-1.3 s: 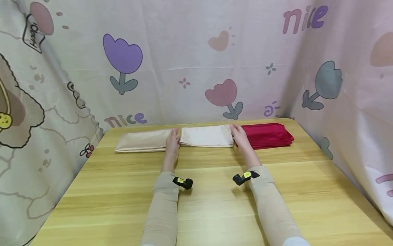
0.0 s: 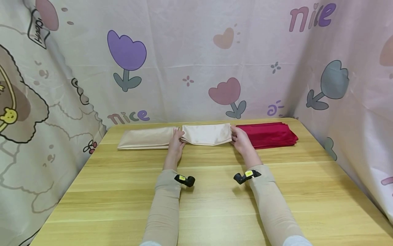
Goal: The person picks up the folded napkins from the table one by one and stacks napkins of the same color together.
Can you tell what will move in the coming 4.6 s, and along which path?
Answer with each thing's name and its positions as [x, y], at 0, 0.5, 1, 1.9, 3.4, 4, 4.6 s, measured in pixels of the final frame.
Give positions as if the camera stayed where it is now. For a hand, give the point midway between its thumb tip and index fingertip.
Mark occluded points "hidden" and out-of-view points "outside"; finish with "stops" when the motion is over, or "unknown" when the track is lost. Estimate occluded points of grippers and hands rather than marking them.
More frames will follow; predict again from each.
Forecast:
left hand: [176, 130] [174, 130] [174, 130] [181, 136] [182, 138] [183, 136] [184, 134]
right hand: [228, 126] [225, 126] [225, 124] [229, 121] [223, 126] [220, 128] [220, 129]

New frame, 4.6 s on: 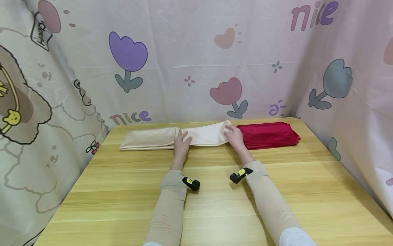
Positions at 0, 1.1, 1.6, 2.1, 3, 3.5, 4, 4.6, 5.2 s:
cream folded satin napkin: [206, 135] [207, 130] [206, 127] [204, 124] [199, 122] [195, 123] [189, 123] [181, 124] [174, 125]
left hand: [185, 134] [185, 130] [184, 127] [182, 125] [175, 123] [170, 123] [164, 123] [154, 124] [147, 124]
right hand: [222, 129] [222, 126] [221, 124] [221, 122] [216, 121] [211, 122] [206, 122] [198, 123] [191, 126]

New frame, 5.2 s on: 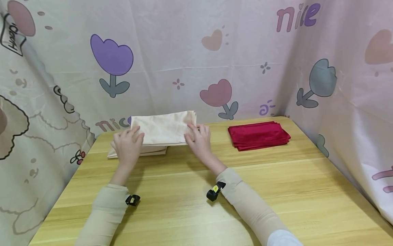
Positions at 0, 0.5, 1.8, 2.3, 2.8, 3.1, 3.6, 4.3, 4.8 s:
cream folded satin napkin: [163, 129] [157, 130] [147, 133] [143, 134] [140, 135] [138, 135] [138, 136] stops
left hand: [135, 130] [128, 131] [116, 132] [112, 134] [108, 135] [106, 137] [107, 138] [110, 138] [111, 141]
right hand: [181, 130] [175, 131] [163, 135] [160, 136] [156, 136] [154, 136] [153, 136] [151, 137] [150, 137]

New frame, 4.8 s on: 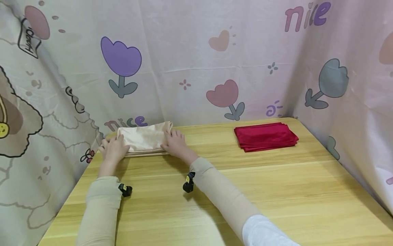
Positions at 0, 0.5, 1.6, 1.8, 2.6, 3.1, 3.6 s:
left hand: [119, 140] [118, 141] [120, 144] [120, 145] [120, 149] [115, 148] [112, 149]

